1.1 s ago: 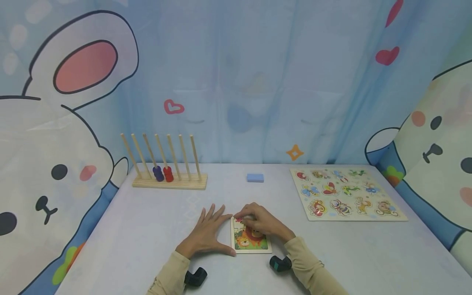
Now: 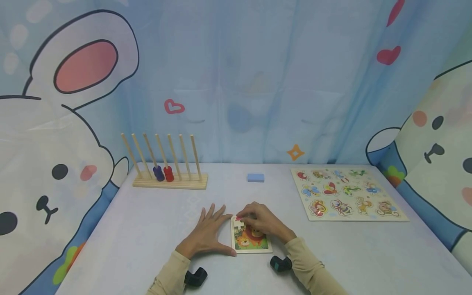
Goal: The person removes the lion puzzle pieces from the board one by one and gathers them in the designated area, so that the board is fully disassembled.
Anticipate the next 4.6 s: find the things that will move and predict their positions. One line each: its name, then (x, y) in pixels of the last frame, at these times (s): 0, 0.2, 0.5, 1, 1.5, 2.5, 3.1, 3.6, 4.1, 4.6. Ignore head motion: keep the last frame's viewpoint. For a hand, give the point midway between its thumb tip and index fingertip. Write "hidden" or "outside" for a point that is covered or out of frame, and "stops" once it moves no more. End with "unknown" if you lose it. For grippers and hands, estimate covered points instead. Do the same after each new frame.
cream corner puzzle piece with pink mark: (239, 222) (242, 220) (254, 219) (270, 222) stops
right hand: (252, 216) (255, 215) (266, 213) (282, 215) (282, 217) (279, 211) (249, 219) (249, 222) (249, 222) (250, 218)

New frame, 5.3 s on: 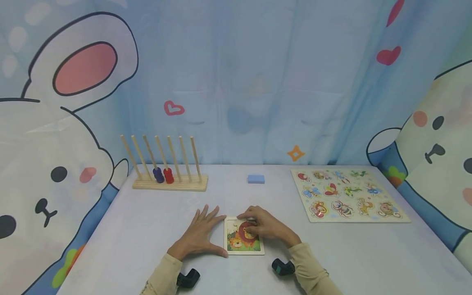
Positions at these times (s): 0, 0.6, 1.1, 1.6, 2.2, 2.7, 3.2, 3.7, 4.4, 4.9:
cream puzzle piece with lion mane edge: (244, 223) (244, 221) (252, 214) (272, 213) (284, 220) (284, 223) (284, 223) (284, 223) (284, 224) hidden
right hand: (254, 222) (255, 218) (265, 211) (283, 210) (296, 218) (295, 220) (297, 220) (297, 221) (299, 218) (274, 212)

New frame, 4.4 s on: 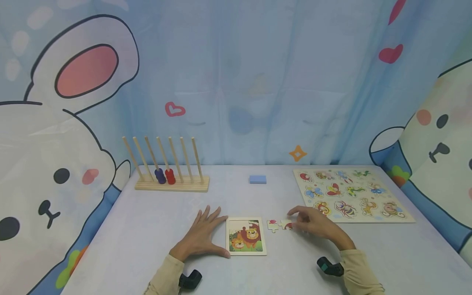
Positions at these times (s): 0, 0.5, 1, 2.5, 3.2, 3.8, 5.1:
corner puzzle piece with mane and leaves: (254, 224) (254, 224) (254, 224) (255, 224) (254, 224) (254, 223) (289, 212)
right hand: (301, 218) (277, 213) (264, 227) (265, 229) (264, 224) (265, 223) (300, 211)

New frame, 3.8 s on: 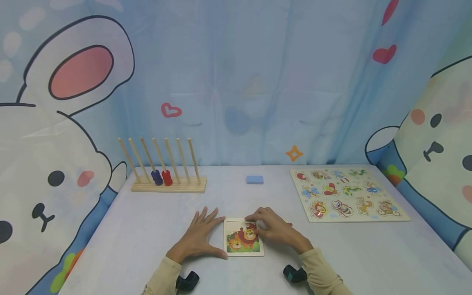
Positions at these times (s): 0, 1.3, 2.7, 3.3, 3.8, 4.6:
corner puzzle piece with mane and leaves: (251, 224) (286, 212) (298, 225) stops
right hand: (262, 223) (297, 210) (310, 222) (309, 214) (276, 209) (249, 232)

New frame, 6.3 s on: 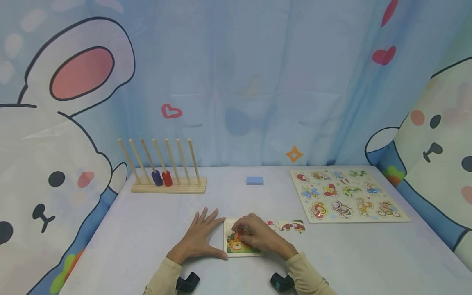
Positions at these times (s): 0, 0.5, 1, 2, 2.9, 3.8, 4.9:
green and orange puzzle piece: (233, 236) (234, 235) (237, 231) (270, 233) (272, 238) (272, 239) hidden
right hand: (248, 232) (248, 231) (253, 226) (285, 230) (287, 235) (282, 229) (255, 231)

